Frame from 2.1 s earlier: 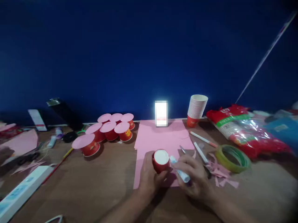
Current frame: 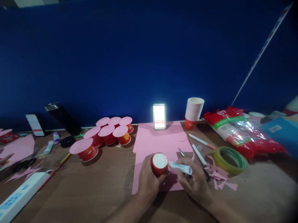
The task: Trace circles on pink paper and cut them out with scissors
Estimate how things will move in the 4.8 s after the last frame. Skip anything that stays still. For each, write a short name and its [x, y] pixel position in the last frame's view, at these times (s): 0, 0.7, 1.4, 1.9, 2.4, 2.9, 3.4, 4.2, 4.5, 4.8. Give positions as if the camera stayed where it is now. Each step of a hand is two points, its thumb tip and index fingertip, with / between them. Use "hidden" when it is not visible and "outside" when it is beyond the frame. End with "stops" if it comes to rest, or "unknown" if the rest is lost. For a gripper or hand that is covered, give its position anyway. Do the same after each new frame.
white and blue glue tube: [181, 168] [180, 156] [180, 154] [190, 145] [207, 132] [198, 139] [199, 143] [203, 143] stops
right hand: [179, 170]/[177, 166] [178, 158]/[178, 152] [179, 157]/[177, 150] [188, 147]/[187, 141] [208, 138]/[207, 128] [199, 141]/[204, 141] [205, 146]/[204, 144] [210, 140]/[208, 138] [198, 143]/[196, 139] [194, 146]/[190, 142]

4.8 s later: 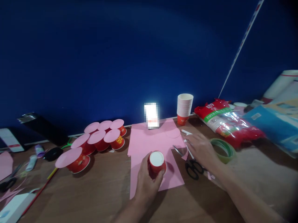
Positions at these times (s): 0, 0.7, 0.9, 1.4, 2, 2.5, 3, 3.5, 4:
right hand: [187, 141]/[183, 138] [214, 130]/[211, 126] [214, 139]/[217, 131] [212, 145]/[213, 133] [205, 141]/[202, 133] [190, 147]/[189, 146] stops

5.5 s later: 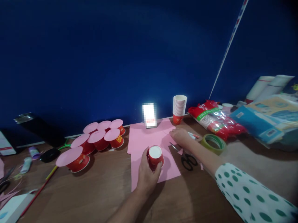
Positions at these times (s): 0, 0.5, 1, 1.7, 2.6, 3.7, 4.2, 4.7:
red paper cup with white base: [155, 156] [148, 153] [152, 152] stops
white and blue glue tube: [192, 136] [192, 136] [192, 136] [192, 136] [192, 136] [192, 136] [186, 135] [184, 157]
pink paper circle: [169, 132] [168, 132] [169, 132] [177, 173] [175, 175] [176, 169] stops
black-handled scissors: [184, 158] [184, 158] [184, 158] [184, 158] [184, 158] [186, 150] stops
left hand: [159, 162]/[149, 148] [152, 157]/[140, 146] [150, 160]/[135, 148] [159, 169]/[161, 158] [164, 177]/[166, 179] [171, 181]/[175, 179] [172, 181]/[176, 180] [175, 184]/[177, 180]
right hand: [174, 135]/[173, 136] [173, 135]/[172, 135] [178, 132]/[177, 132] [175, 158]/[171, 157] [185, 176]/[178, 172] [192, 150]/[187, 149] [187, 135]/[189, 136] [186, 157]/[182, 154]

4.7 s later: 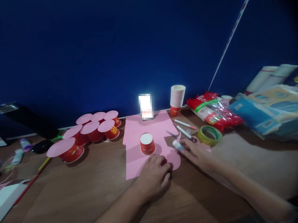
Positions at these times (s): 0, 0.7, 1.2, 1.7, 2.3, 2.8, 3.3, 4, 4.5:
white and blue glue tube: [179, 147] [180, 158] [182, 157] [177, 159] [173, 161] [174, 161] [177, 160] [175, 161] [171, 162]
left hand: [169, 174]/[172, 170] [169, 173]/[171, 171] [166, 169]/[168, 169] [161, 169]/[165, 168] [163, 167]/[166, 167] stops
right hand: [181, 147]/[177, 144] [183, 161]/[177, 156] [181, 159]/[179, 155] [177, 161]/[174, 160] [174, 162]/[171, 163] [174, 163]/[175, 166] [176, 161]/[176, 165] [176, 163]/[176, 166] [172, 165]/[170, 166]

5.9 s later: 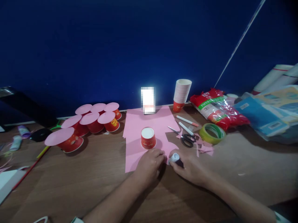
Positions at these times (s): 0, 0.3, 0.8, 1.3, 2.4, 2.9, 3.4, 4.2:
white and blue glue tube: [175, 158] [182, 153] [179, 157] [179, 158] [181, 154] [186, 147] [180, 129] [189, 128]
left hand: [163, 162]/[168, 160] [163, 162]/[168, 160] [162, 162]/[168, 159] [163, 162]/[168, 159] [163, 162]/[168, 160] [163, 161]/[168, 160] [163, 160]/[167, 157] [164, 160]/[168, 153]
right hand: [174, 160]/[172, 161] [180, 154]/[179, 155] [178, 159]/[177, 160] [178, 160]/[177, 161] [179, 157]/[179, 158] [184, 149]/[182, 146] [183, 131]/[181, 122] [178, 151]/[174, 144]

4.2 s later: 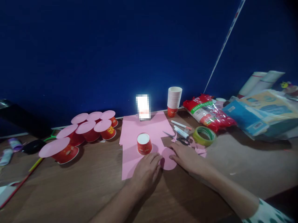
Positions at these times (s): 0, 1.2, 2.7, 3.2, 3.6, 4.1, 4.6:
pink paper circle: [168, 159] [172, 158] [167, 150] stops
left hand: [160, 164]/[164, 158] [168, 163]/[166, 153] [167, 152]/[167, 158] [168, 155]/[167, 157] stops
right hand: [173, 155]/[170, 148] [175, 153]/[174, 142] [174, 153]/[170, 151] [174, 155]/[173, 154] [172, 156]/[171, 152] stops

